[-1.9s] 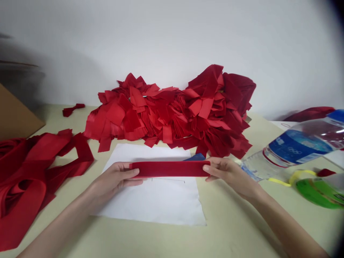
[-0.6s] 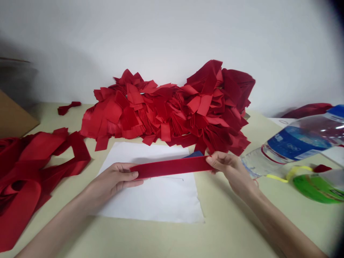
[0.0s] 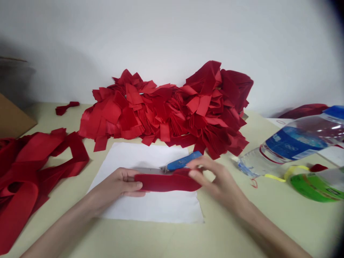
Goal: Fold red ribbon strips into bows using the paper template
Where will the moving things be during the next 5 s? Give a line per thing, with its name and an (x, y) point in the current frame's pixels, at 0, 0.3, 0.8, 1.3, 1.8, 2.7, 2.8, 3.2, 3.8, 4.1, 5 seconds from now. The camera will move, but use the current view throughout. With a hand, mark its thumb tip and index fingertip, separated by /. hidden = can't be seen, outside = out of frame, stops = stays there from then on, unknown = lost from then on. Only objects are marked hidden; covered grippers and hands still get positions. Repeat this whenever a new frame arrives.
red velvet ribbon strip: (168, 182) (166, 196) (161, 191) (172, 194) (173, 195) (174, 195) (174, 195) (167, 196) (167, 197) (166, 196) (164, 195)
left hand: (146, 183)/(152, 177) (154, 194)/(158, 192) (133, 175)/(132, 176) (140, 184)/(143, 193) (156, 202)/(161, 197) (156, 201)/(161, 196) (157, 201)/(161, 197) (155, 202)/(162, 197) (159, 202)/(165, 194) (159, 201)/(164, 197) (157, 196)/(164, 202)
right hand: (190, 173)/(188, 170) (175, 192)/(174, 190) (213, 178)/(211, 180) (215, 193)/(209, 195) (202, 193)/(197, 197) (200, 194)/(196, 197) (199, 193)/(195, 196) (176, 187)/(172, 190) (177, 190)/(173, 193) (177, 190)/(173, 191) (167, 202)/(165, 201)

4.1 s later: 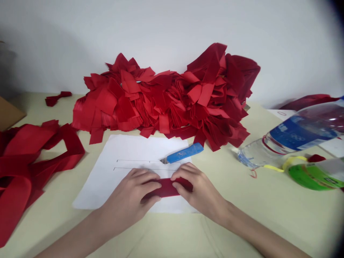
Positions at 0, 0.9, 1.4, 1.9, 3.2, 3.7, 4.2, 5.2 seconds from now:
red velvet ribbon strip: (167, 188) (164, 187) (164, 187) (164, 187) (152, 179) (147, 177) (149, 177) (156, 182)
left hand: (159, 193)/(164, 189) (157, 188)/(164, 194) (156, 188)/(164, 191) (161, 176)/(163, 187) (149, 170)/(149, 173) (146, 169)/(146, 171) (146, 169)/(145, 172) (155, 172)/(157, 177)
right hand: (177, 182)/(173, 183) (168, 194)/(165, 193) (167, 198)/(166, 198) (167, 201)/(163, 200) (181, 173)/(181, 173) (179, 172)/(178, 175) (181, 179)/(178, 182) (160, 175)/(158, 180)

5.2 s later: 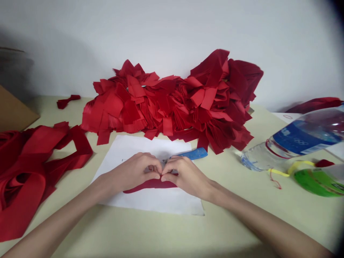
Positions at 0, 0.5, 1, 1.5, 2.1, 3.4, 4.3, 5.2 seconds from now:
red velvet ribbon strip: (160, 183) (162, 182) (166, 184) (166, 198) (165, 196) (164, 195) (164, 193) (166, 191)
left hand: (159, 173)/(161, 178) (160, 173)/(158, 181) (157, 193)/(162, 189) (160, 201)/(163, 214) (158, 193)/(157, 201) (154, 206)/(158, 212) (157, 195)/(161, 202) (165, 187)/(161, 195)
right hand: (164, 176)/(162, 181) (166, 177)/(164, 179) (185, 190)/(181, 181) (172, 204)/(171, 211) (171, 193)/(170, 197) (174, 206)/(171, 204) (170, 197)/(173, 200) (171, 192)/(170, 192)

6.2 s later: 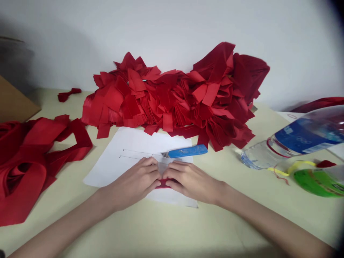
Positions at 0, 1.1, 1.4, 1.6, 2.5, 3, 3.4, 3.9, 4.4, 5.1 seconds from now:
red velvet ribbon strip: (162, 183) (163, 183) (162, 183) (162, 182) (166, 173) (161, 147) (169, 159) (168, 163) (166, 162) (165, 160)
left hand: (162, 181)/(161, 187) (154, 189)/(159, 188) (155, 188)/(158, 189) (157, 183)/(157, 187) (167, 172)/(166, 180) (161, 143)/(161, 151) (169, 155)/(169, 166) (170, 159)/(170, 167) (168, 156)/(165, 165) (167, 155)/(165, 162)
right hand: (167, 181)/(168, 183) (172, 187)/(171, 189) (168, 192)/(174, 192) (166, 189)/(169, 186) (171, 174)/(170, 171) (204, 146)/(200, 143) (176, 143)/(173, 154) (214, 133)/(206, 139) unknown

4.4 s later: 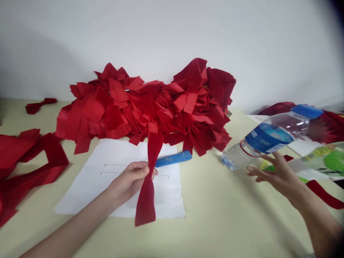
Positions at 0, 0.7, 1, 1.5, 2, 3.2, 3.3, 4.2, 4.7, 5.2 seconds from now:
red velvet ribbon strip: (150, 173) (149, 172) (149, 171) (150, 175) (149, 181) (141, 167) (141, 167) (143, 167) stops
thin red twist tie: hidden hidden (262, 189) (215, 179) (159, 167) (149, 163) (150, 162) (148, 167) hidden hidden
clear water bottle with blue label: (267, 139) (267, 139) (268, 142) (252, 146) (243, 145) stops
left hand: (151, 167)/(149, 177) (150, 166)/(150, 174) (150, 165)/(149, 174) (150, 171)/(155, 174) (149, 178)/(155, 181) (140, 162)/(144, 169) (139, 162)/(144, 168) (144, 164)/(142, 170) (145, 162)/(146, 165) (147, 165)/(143, 170)

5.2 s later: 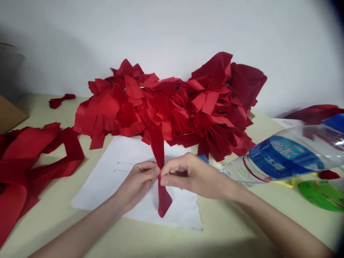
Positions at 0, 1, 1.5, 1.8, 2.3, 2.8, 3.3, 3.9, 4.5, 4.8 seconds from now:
thin red twist tie: hidden (164, 165) (165, 164) (155, 196) (163, 174) stops
left hand: (162, 169)/(158, 175) (162, 163)/(162, 173) (159, 162)/(162, 171) (163, 167)/(162, 174) (163, 168)/(162, 175) (165, 170)/(163, 176) (165, 169)/(162, 177) (165, 170)/(163, 178) (166, 173)/(165, 177) (164, 170)/(163, 177)
right hand: (161, 179)/(163, 186) (168, 168)/(167, 165) (172, 161)/(171, 167) (163, 190)/(162, 194) (164, 175)/(169, 180) (164, 176)/(171, 182) (164, 172)/(172, 179) (169, 173)/(176, 181) (172, 173)/(178, 180) (169, 170)/(173, 178)

